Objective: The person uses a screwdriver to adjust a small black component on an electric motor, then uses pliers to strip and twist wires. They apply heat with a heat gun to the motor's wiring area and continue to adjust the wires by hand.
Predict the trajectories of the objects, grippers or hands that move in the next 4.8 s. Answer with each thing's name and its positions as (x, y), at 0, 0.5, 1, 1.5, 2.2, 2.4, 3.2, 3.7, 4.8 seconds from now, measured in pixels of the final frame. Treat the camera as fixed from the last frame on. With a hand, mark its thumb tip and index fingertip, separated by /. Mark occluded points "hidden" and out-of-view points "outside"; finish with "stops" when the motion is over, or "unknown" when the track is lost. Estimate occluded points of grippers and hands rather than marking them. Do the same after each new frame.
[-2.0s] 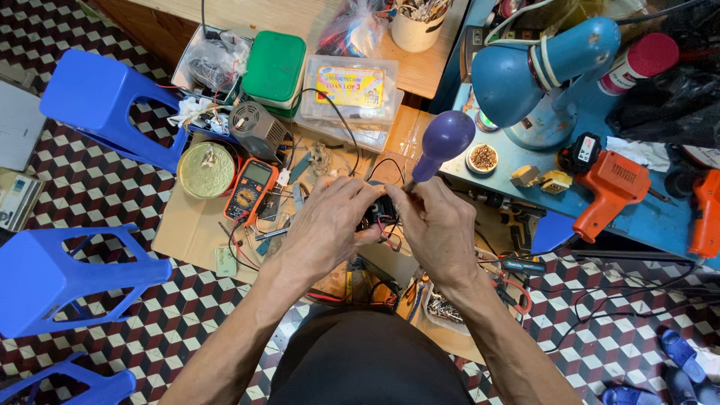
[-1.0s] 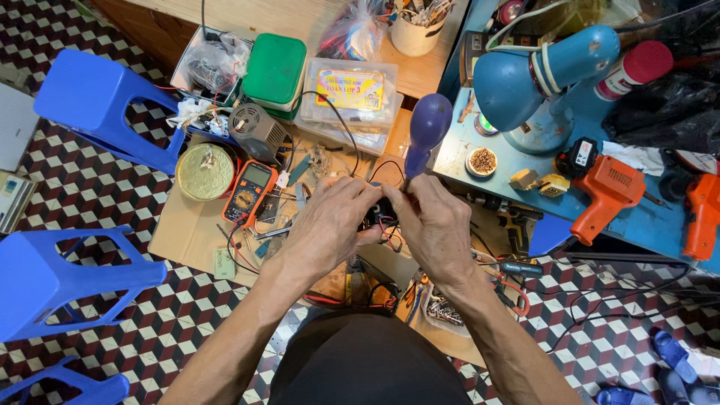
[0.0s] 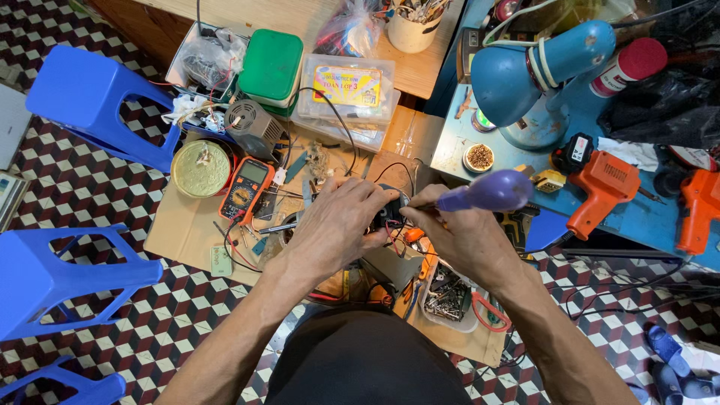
purple-handled screwdriver: (467, 197) (466, 187) (435, 154) (454, 188) (455, 156) (440, 142) (457, 170) (442, 158) (440, 159)
electric fan motor with wires and grey support arm: (388, 217) (387, 213) (384, 215) (381, 205) (381, 202) (377, 199) (376, 201) (371, 196) (371, 196)
left hand: (389, 237)/(392, 193) (386, 232)/(391, 188) (382, 231)/(382, 195) (380, 223)/(386, 181) (379, 222)/(386, 181) (376, 218)/(389, 179) (377, 219)/(384, 179) (372, 215)/(378, 173) (371, 214)/(379, 173)
right hand: (406, 220)/(408, 211) (402, 206)/(403, 198) (394, 200)/(406, 193) (395, 196)/(400, 174) (409, 163)/(455, 88) (408, 143)/(413, 94) (416, 178)/(419, 124) (396, 152)/(392, 108) (382, 142)/(407, 114)

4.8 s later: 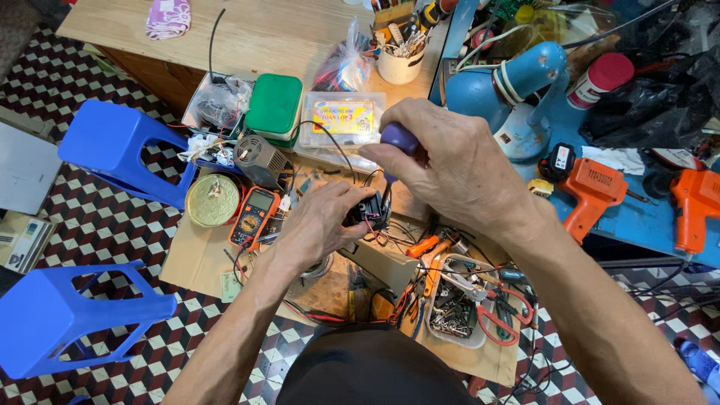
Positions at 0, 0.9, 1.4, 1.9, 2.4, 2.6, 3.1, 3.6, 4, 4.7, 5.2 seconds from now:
purple-handled screwdriver: (396, 152) (395, 150) (390, 144) (379, 144) (506, 171) (503, 293) (458, 317) stops
electric fan motor with wires and grey support arm: (369, 213) (366, 212) (361, 209) (361, 211) (365, 205) (356, 198) (365, 192) (356, 188) (361, 227) (388, 258) (392, 262)
left hand: (370, 229)/(374, 190) (367, 229)/(371, 190) (356, 228)/(361, 188) (360, 227)/(364, 187) (364, 219)/(367, 181) (359, 211)/(358, 174) (370, 207)/(370, 162) (357, 192)/(361, 154) (357, 200)/(373, 199) (400, 220)/(413, 227) (411, 249)/(410, 231)
right hand: (368, 156)/(389, 131) (385, 157)/(373, 104) (363, 156)/(384, 121) (346, 158)/(373, 126) (508, 172)/(523, 162) (498, 299)/(502, 284) (455, 320)/(470, 300) (350, 260)/(366, 230) (378, 307)/(395, 284) (387, 336)/(411, 321) (381, 335)/(405, 316)

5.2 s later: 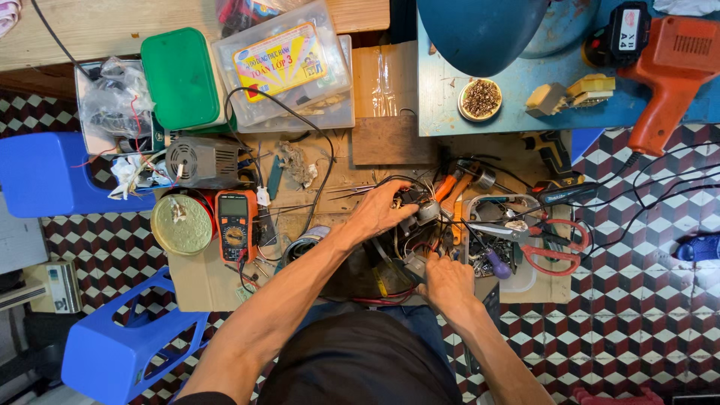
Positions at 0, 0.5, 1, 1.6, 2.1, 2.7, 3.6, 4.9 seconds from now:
electric fan motor with wires and grey support arm: (407, 216) (405, 222) (406, 224) (392, 223) (397, 194) (471, 197) (397, 150) (379, 122)
round metal can holding wire scraps: (306, 250) (306, 250) (306, 250) (306, 250) (322, 245) (337, 241) (351, 193) hidden
left hand: (424, 205)/(417, 178) (409, 196)/(418, 183) (412, 204)/(416, 172) (392, 242)/(388, 197) (312, 264)/(318, 254) (325, 241)/(320, 248) (329, 180)/(353, 167) (363, 103)/(356, 106)
right hand: (418, 287)/(437, 261) (416, 292)/(436, 269) (420, 297)/(438, 275) (414, 295)/(434, 271) (402, 270)/(429, 248) (439, 278)/(477, 260) (389, 230)/(417, 212) (347, 208)/(378, 180)

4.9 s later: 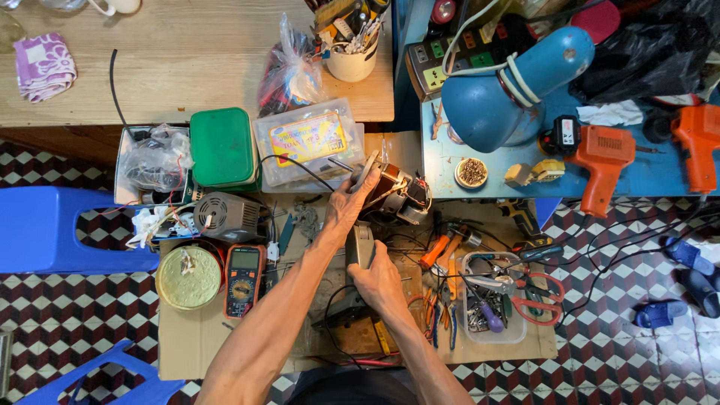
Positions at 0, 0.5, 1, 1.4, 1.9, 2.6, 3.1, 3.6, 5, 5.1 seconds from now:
left hand: (377, 171)/(362, 176) (375, 170)/(369, 158) (372, 215)/(350, 181) (383, 198)/(360, 168) (373, 189)/(356, 164) (348, 212)/(341, 196) (396, 231)/(395, 218) (423, 231)/(405, 231) (396, 223)/(390, 215) (395, 220)/(390, 213)
right hand: (352, 265)/(378, 240) (327, 256)/(361, 222) (329, 262)/(352, 224) (368, 264)/(374, 240) (432, 230)/(422, 225) (421, 225)/(418, 220) (441, 222)/(436, 216) (412, 216)/(407, 216) (404, 225)/(397, 228) (404, 224)/(397, 228)

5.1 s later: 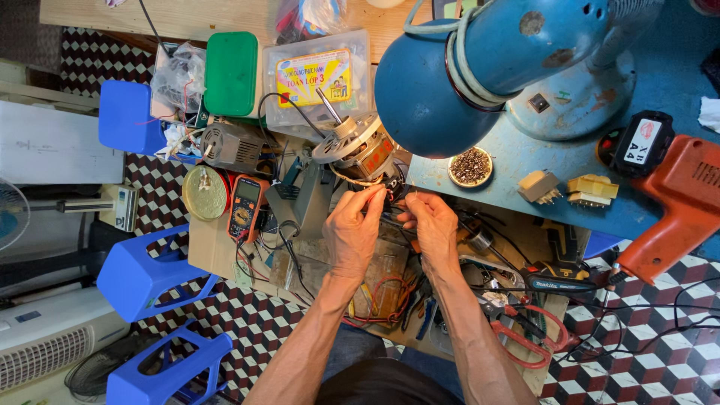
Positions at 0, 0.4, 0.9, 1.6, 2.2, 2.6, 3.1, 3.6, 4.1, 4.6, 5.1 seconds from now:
left hand: (382, 193)/(380, 184) (383, 192)/(380, 181) (351, 225)/(336, 203) (372, 236)/(378, 226) (372, 225)/(381, 218) (368, 218)/(379, 226) (390, 203)/(396, 196) (374, 193)/(383, 192) (384, 191)/(397, 193) (347, 177)/(341, 177) (384, 153)/(336, 123)
right hand: (411, 196)/(406, 198) (418, 196)/(412, 197) (423, 190)/(417, 195) (427, 185)/(425, 188) (433, 200)/(427, 206) (441, 197)/(436, 191) (413, 212)/(409, 208) (392, 214)/(393, 209) (422, 214)/(417, 211) (427, 191)/(427, 189) (427, 185)/(420, 183)

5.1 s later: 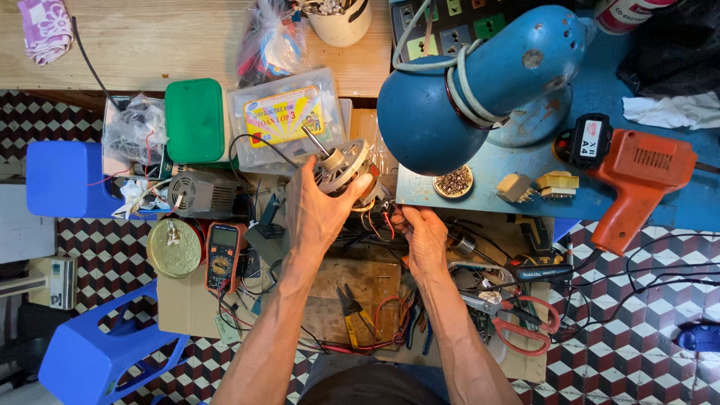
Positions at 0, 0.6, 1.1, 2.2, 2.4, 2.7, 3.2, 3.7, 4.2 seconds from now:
electric fan motor with wires and grey support arm: (352, 177) (352, 176) (350, 184) (297, 203) (294, 199) (292, 190) (288, 194) (308, 191) (347, 180)
left hand: (365, 179)/(312, 157) (359, 180)/(327, 157) (343, 184)/(325, 163) (263, 201)/(260, 186) (262, 196)/(258, 181) (259, 189)/(256, 177) (256, 192)/(252, 182) (281, 190)/(274, 177) (340, 181)/(314, 163)
right hand: (406, 203)/(399, 203) (415, 216)/(408, 211) (400, 218)/(392, 212) (379, 235)/(375, 218) (381, 230)/(378, 214) (379, 230)/(385, 205) (331, 237)/(320, 238) (354, 245)/(344, 245) (377, 248)/(371, 249)

